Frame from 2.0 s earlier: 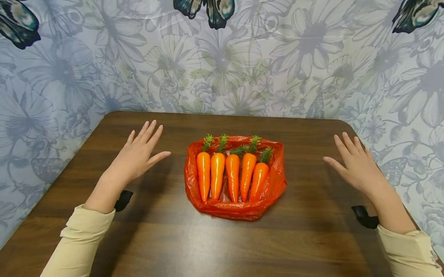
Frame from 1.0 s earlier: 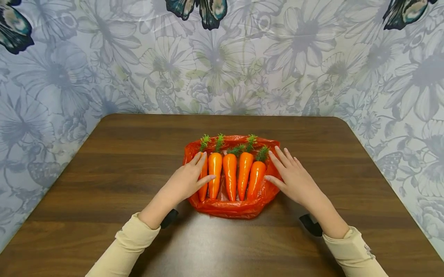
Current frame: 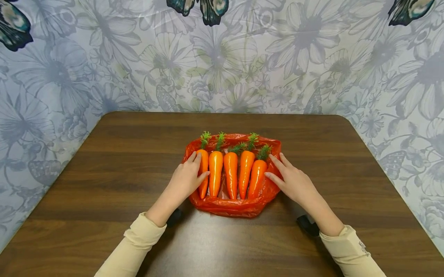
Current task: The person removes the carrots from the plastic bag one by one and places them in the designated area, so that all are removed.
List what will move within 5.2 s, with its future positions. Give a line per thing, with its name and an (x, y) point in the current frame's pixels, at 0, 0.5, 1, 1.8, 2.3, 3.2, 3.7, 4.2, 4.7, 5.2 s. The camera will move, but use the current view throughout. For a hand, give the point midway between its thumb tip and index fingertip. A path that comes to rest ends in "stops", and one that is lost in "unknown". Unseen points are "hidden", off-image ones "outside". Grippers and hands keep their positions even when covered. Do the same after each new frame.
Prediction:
orange carrot with green top: (203, 170) (203, 170) (204, 169) (202, 169) (203, 168) (200, 162) (189, 153) (162, 155) (159, 161) (160, 161)
left hand: (204, 164) (204, 161) (205, 160) (203, 159) (204, 160) (199, 153) (185, 145) (158, 147) (156, 153) (158, 154)
right hand: (268, 166) (270, 163) (272, 165) (279, 167) stops

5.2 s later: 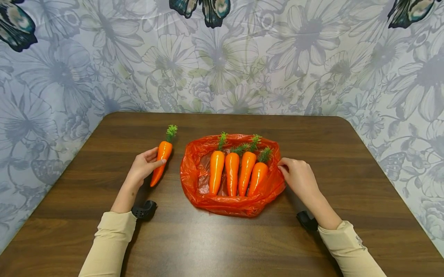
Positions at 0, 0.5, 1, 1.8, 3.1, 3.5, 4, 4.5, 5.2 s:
light orange carrot with green top: (216, 170) (216, 170) (216, 170) (216, 170) (215, 169) (215, 167) (208, 161) (189, 156) (158, 154)
left hand: (159, 154) (159, 156) (163, 149) (217, 159) (216, 161) (215, 159) (207, 152) (188, 145) (155, 143)

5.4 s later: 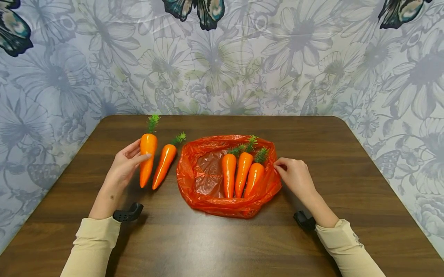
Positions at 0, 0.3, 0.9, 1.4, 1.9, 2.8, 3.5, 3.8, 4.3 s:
left hand: (144, 147) (142, 150) (147, 153) (150, 154) unknown

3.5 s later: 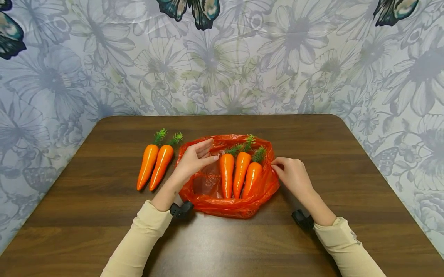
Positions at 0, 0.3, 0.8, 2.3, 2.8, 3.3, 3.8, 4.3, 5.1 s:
orange carrot with bent green top: (227, 172) (227, 172) (227, 172) (228, 173) (226, 172) (226, 169) (221, 163) (215, 160) (177, 151)
left hand: (215, 148) (222, 153) (225, 159) (230, 161) (230, 160) (229, 157) (223, 150) (217, 145) (176, 136)

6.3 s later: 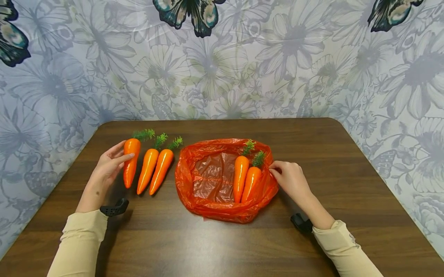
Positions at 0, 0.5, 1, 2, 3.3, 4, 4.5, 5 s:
left hand: (126, 148) (130, 154) (133, 154) (134, 146) (225, 151) (239, 161) (241, 163) (246, 165)

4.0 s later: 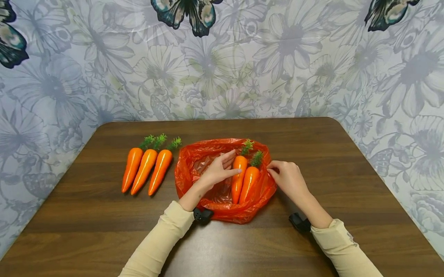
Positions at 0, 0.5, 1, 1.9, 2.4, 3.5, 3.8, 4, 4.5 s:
orange carrot with green top: (238, 176) (239, 175) (241, 175) (235, 175) (233, 172) (229, 169) (228, 166) (225, 163) (213, 160)
left hand: (238, 160) (240, 163) (245, 164) (241, 164) (238, 161) (233, 156) (231, 154) (229, 150) (215, 146)

